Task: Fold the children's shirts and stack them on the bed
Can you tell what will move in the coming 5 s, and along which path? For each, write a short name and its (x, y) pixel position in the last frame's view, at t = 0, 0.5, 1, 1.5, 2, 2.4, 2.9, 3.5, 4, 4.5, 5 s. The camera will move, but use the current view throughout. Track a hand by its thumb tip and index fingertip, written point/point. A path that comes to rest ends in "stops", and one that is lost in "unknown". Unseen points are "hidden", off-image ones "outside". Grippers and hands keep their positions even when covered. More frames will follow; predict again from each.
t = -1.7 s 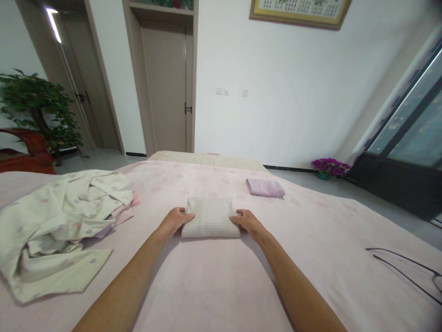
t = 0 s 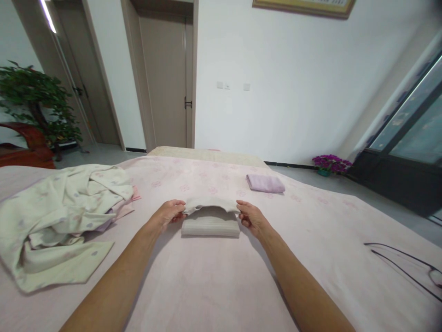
folded off-white shirt: (211, 218) (210, 218) (210, 218) (210, 217) (210, 215) (214, 199) (244, 199) (278, 157) (274, 168) (269, 178) (270, 179)
left hand: (188, 208)/(187, 205) (189, 213)/(188, 211) (187, 219)/(201, 215) (190, 236)/(201, 224) (194, 226)/(203, 223) (193, 207)/(190, 189) (186, 217)/(190, 206) (191, 216)/(197, 209) stops
right hand: (237, 208)/(237, 204) (235, 213)/(235, 209) (237, 223)/(220, 216) (228, 228)/(220, 225) (212, 236)/(213, 220) (228, 206)/(225, 198) (254, 196)/(252, 193) (280, 164)/(281, 159) unknown

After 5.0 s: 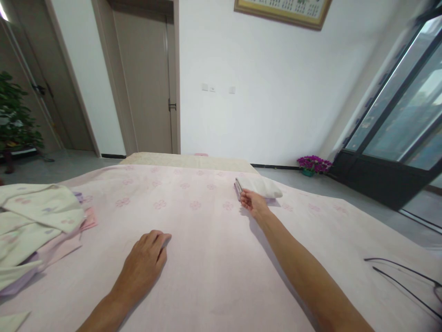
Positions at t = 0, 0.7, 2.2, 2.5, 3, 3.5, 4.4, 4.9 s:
cream printed shirt with purple collar: (11, 247) (11, 247) outside outside (109, 312) (130, 280) (150, 282) (162, 275)
left hand: (163, 247)/(172, 238) (163, 247)/(171, 239) outside outside (129, 315)/(161, 278) (125, 251)/(116, 261) outside/(215, 298) outside
right hand: (246, 194)/(245, 190) (247, 195)/(252, 186) (220, 240)/(222, 227) (220, 240)/(221, 227) (222, 240)/(221, 230) (218, 244)/(214, 239) (218, 237)/(208, 233) (206, 263)/(193, 248)

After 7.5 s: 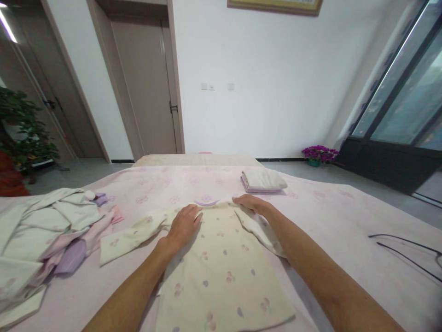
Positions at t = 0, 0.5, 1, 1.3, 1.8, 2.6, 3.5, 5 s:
cream printed shirt with purple collar: (220, 263) (217, 253) (219, 255) (219, 255) (218, 253) stops
left hand: (199, 217)/(202, 212) (203, 221)/(207, 210) (205, 222)/(204, 210) (205, 222)/(205, 210) (205, 222)/(204, 210) (205, 223)/(204, 210) (205, 222)/(204, 210) (164, 213)/(171, 206)
right hand: (233, 201)/(238, 204) (230, 199)/(227, 195) (252, 218)/(257, 219) (285, 237)/(277, 236) (290, 203)/(290, 206) (237, 214)/(237, 205) (277, 224)/(270, 221) (232, 221)/(235, 209)

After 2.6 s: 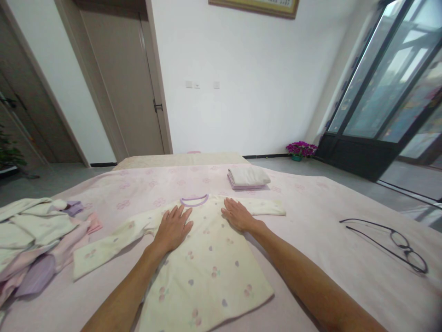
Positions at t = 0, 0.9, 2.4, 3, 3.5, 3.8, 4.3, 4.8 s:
cream printed shirt with purple collar: (204, 252) (204, 252) (204, 252) (200, 254) (196, 256) stops
left hand: (191, 223)/(190, 210) (190, 222)/(190, 210) (145, 217)/(153, 209) unknown
right hand: (223, 212)/(223, 203) (260, 218)/(254, 216) (217, 219)/(221, 207) (218, 219)/(221, 207) (218, 219)/(220, 207) (218, 219)/(220, 207) (218, 219)/(220, 207) (215, 223)/(217, 207)

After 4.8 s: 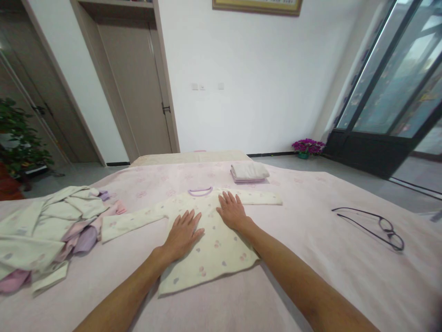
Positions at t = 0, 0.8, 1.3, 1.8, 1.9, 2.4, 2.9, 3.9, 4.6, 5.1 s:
left hand: (203, 231)/(201, 216) (198, 233)/(194, 214) (196, 247)/(201, 230) (205, 280)/(214, 288) (209, 270)/(217, 276) (215, 284)/(231, 268) (214, 287)/(231, 272) (204, 249)/(211, 233) (193, 240)/(193, 225) (192, 240)/(192, 225)
right hand: (218, 208)/(220, 197) (208, 229)/(212, 214) (227, 232)/(228, 216) (225, 252)/(216, 243) (223, 235)/(218, 235) (203, 214)/(204, 203) (205, 208)/(207, 196) (208, 197)/(208, 194) (207, 197)/(214, 188) (208, 197)/(215, 189)

